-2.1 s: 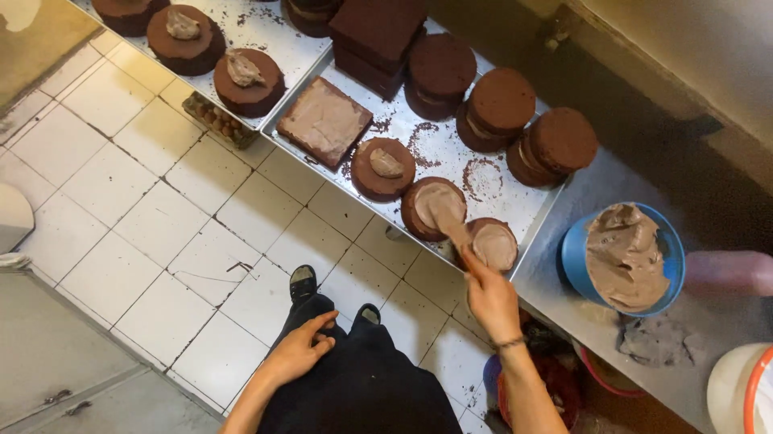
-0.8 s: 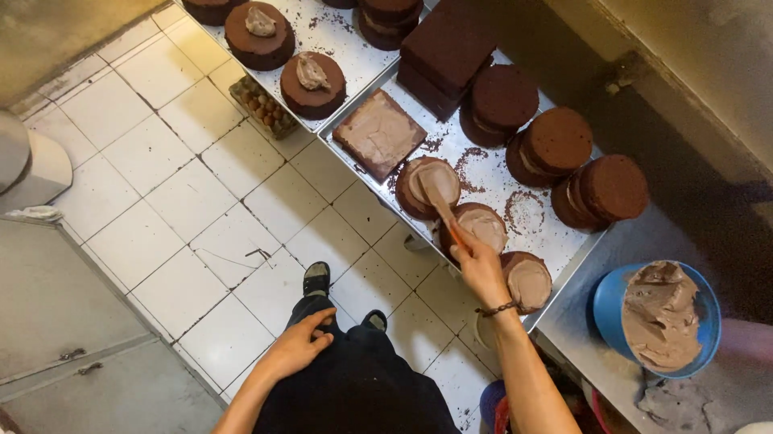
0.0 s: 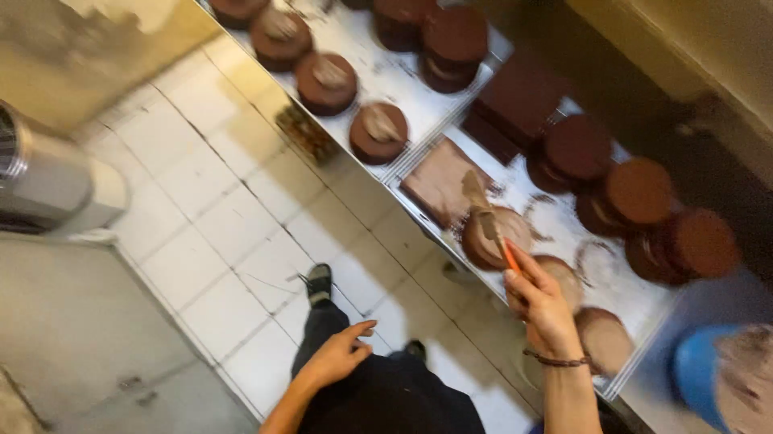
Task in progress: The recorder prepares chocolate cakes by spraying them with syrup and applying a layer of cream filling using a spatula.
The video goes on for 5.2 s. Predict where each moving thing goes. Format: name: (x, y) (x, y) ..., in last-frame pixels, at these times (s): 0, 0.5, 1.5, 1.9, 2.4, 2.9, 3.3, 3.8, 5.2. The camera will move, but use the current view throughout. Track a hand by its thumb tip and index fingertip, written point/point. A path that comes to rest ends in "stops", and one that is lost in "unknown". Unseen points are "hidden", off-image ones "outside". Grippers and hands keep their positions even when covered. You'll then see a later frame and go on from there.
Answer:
orange-handled spatula: (493, 229) (384, 146) (405, 149) (373, 126) (333, 82) (326, 100) (343, 75) (325, 124) (282, 14)
left hand: (367, 350)/(371, 322) (246, 253)/(255, 230) (284, 246)/(290, 226) (276, 231)/(285, 212) (223, 182)/(233, 163) (240, 203)/(249, 187) (241, 203)/(248, 186) (240, 207)/(248, 189) (216, 190)/(223, 174)
right hand: (509, 271)/(506, 242) (400, 190)/(388, 155) (416, 182)/(407, 153) (387, 152)/(390, 142) (353, 116)/(336, 87) (336, 134)/(340, 111) (355, 104)/(345, 78) (331, 165)/(332, 131) (298, 55)/(295, 28)

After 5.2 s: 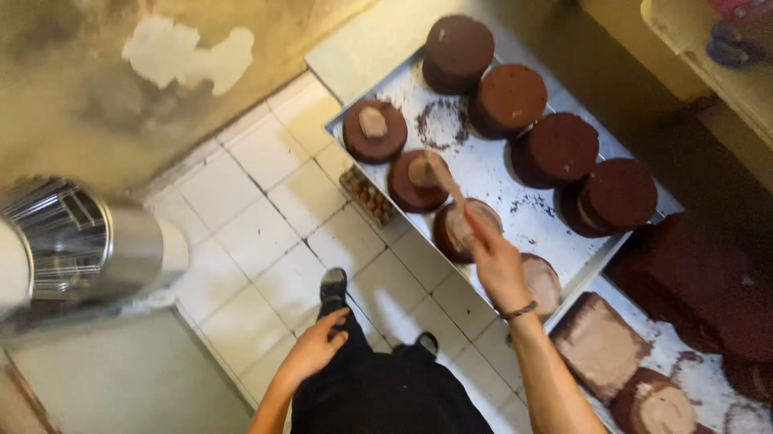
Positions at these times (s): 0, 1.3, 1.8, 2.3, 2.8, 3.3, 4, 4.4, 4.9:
orange-handled spatula: (454, 193) (433, 212) (427, 214) (435, 204) (447, 192) (427, 217) (400, 181) (385, 142) (387, 149)
left hand: (344, 335)/(345, 310) (295, 275)/(302, 254) (301, 274)/(309, 252) (302, 278)/(309, 255) (306, 276)/(313, 254) (309, 279)/(317, 256) (307, 280)/(314, 258) (284, 269)/(290, 247) (283, 258)/(291, 237)
right hand: (470, 239)/(468, 211) (440, 248)/(436, 219) (430, 251)/(430, 222) (436, 249)/(443, 220) (452, 230)/(450, 201) (437, 256)/(445, 235) (413, 216)/(416, 190) (396, 178)/(387, 147) (401, 183)/(390, 156)

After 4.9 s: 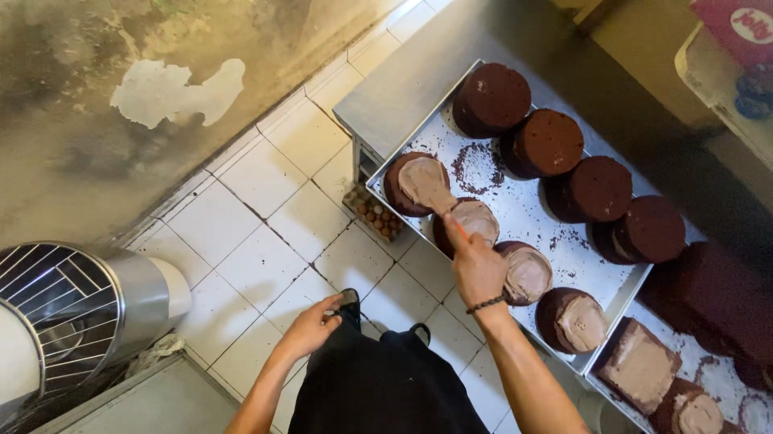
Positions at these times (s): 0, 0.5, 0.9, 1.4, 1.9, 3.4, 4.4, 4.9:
orange-handled spatula: (444, 210) (438, 205) (438, 208) (438, 210) (427, 219) (575, 329) outside outside
left hand: (339, 320)/(340, 295) (330, 323)/(331, 298) (331, 324)/(331, 299) (333, 329)/(334, 304) (331, 329)/(332, 304) (362, 329)/(372, 306) unknown
right hand: (462, 243)/(449, 217) (446, 241)/(447, 217) (458, 239)/(443, 214) (451, 246)/(444, 220) (429, 261)/(431, 226) (566, 371)/(563, 352) outside outside

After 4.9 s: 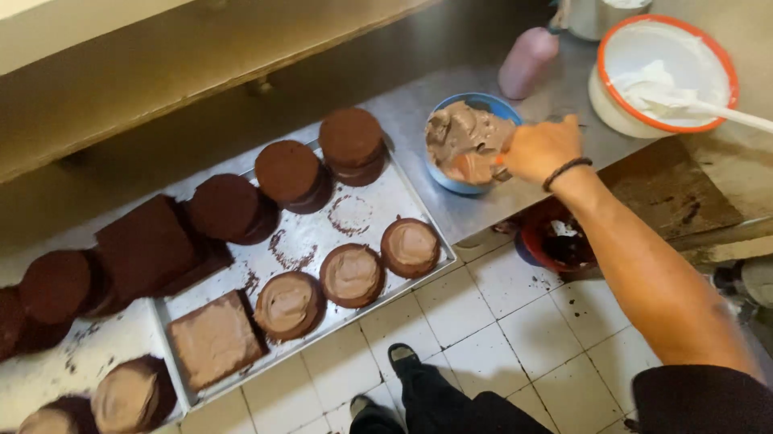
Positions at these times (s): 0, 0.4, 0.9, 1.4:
orange-handled spatula: (486, 163) (494, 216) (377, 296) (518, 160)
right hand: (510, 156)/(512, 156) (514, 240)/(504, 230) (411, 329)/(408, 319) (537, 182)/(534, 182)

